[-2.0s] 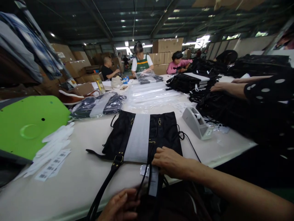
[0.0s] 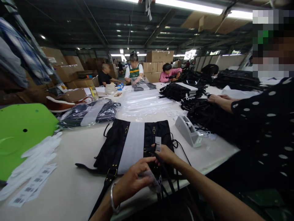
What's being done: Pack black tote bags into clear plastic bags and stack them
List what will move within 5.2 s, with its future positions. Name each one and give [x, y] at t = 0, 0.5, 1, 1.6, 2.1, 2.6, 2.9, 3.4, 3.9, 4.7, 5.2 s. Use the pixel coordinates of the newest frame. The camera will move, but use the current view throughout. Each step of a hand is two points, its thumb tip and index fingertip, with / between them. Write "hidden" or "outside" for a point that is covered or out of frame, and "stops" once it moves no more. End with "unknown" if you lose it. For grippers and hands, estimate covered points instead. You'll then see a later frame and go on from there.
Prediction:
left hand: [153, 178]/[152, 179] [156, 148]/[154, 150] [149, 155]/[155, 145] [143, 127]/[141, 129] [144, 132]/[142, 129] [139, 141]/[140, 138] [136, 136]/[137, 133] [171, 206]/[174, 201] [162, 203]/[159, 202] [152, 148]/[152, 149] [151, 152]/[150, 151]
right hand: [151, 153]/[151, 148] [159, 139]/[159, 136] [159, 144]/[159, 146] [157, 146]/[159, 139] [144, 131]/[146, 133] [145, 139]/[148, 137] [131, 141]/[132, 141] [160, 153]/[159, 144] [162, 144]/[164, 145] [161, 140]/[163, 142] [163, 141]/[165, 142]

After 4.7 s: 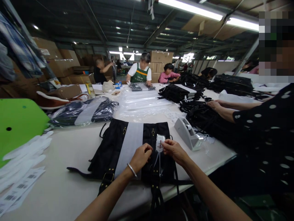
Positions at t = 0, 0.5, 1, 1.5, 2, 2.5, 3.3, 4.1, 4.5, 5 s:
black tote bag with white band: [133, 149] [132, 150] [133, 149] [134, 151] [135, 155] [137, 152] [139, 153] [139, 147] [137, 143] [136, 141]
left hand: [152, 151]/[152, 152] [151, 155]/[149, 154] [150, 149]/[150, 151] [105, 149]/[100, 144] [111, 150]/[107, 149] [114, 132]/[115, 133] [109, 145]/[107, 155] [108, 156]/[107, 149] [113, 135]/[116, 130] [115, 135]/[114, 129]
right hand: [162, 143]/[163, 145] [164, 144]/[165, 144] [152, 148]/[157, 148] [153, 150]/[155, 144] [153, 149]/[157, 144] [154, 147]/[158, 146] [155, 141]/[158, 145] [155, 133]/[157, 134] [115, 136]/[116, 134] [111, 128]/[116, 125]

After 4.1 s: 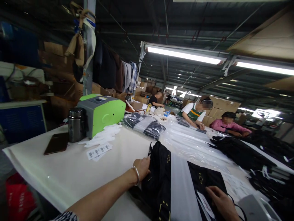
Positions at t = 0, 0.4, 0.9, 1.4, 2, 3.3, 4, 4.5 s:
black tote bag with white band: [180, 187] [180, 181] [180, 178] [179, 176] [178, 169] [183, 182] [183, 179] [182, 183]
left hand: [149, 170]/[150, 163] [159, 154]/[162, 151] [159, 155]/[160, 149] [163, 160]/[165, 155] [160, 175]/[161, 172] [173, 170]/[169, 153] [162, 180]/[167, 159] [155, 186]/[163, 172]
right hand: [205, 185]/[206, 190] [161, 156]/[163, 155] [161, 146]/[165, 147] [161, 147]/[161, 144] [155, 142]/[155, 146] [156, 142]/[156, 141] [156, 142]/[156, 142] [156, 140]/[157, 139]

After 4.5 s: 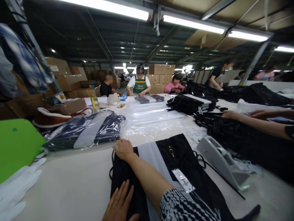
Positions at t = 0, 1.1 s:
black tote bag with white band: [158, 175] [143, 182]
left hand: [131, 210]/[134, 188] [117, 191]/[121, 180]
right hand: [113, 145]/[116, 142] [192, 168]/[185, 154]

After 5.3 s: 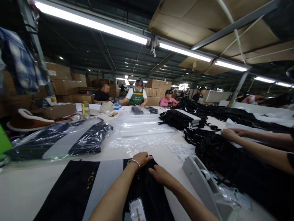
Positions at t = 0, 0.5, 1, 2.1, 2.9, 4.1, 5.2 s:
black tote bag with white band: [108, 192] [110, 194] [114, 197] [124, 196] [123, 200] [122, 213] [123, 188]
left hand: [152, 157]/[148, 159] [150, 151]/[147, 159] [134, 150]/[134, 149] [96, 164]/[94, 175] [96, 167]/[95, 170] [100, 172]/[99, 164] [131, 137]/[131, 133]
right hand: [149, 171]/[149, 173] [148, 160]/[151, 159] [139, 154]/[139, 153] [154, 160]/[157, 167] [159, 171]/[165, 176] [148, 145]/[149, 142] [145, 156]/[146, 155]

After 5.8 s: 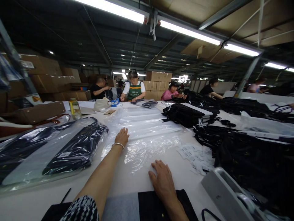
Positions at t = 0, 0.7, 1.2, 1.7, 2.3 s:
clear plastic bag: hidden hidden [143, 137] [140, 136] [101, 145]
left hand: [128, 136]/[128, 132] [129, 132]/[127, 128] [130, 135]/[126, 137] [128, 139]/[124, 142] outside
right hand: [153, 172]/[152, 165] [153, 173]/[152, 165] [153, 174]/[152, 165] [152, 173]/[152, 165] [157, 164]/[161, 153]

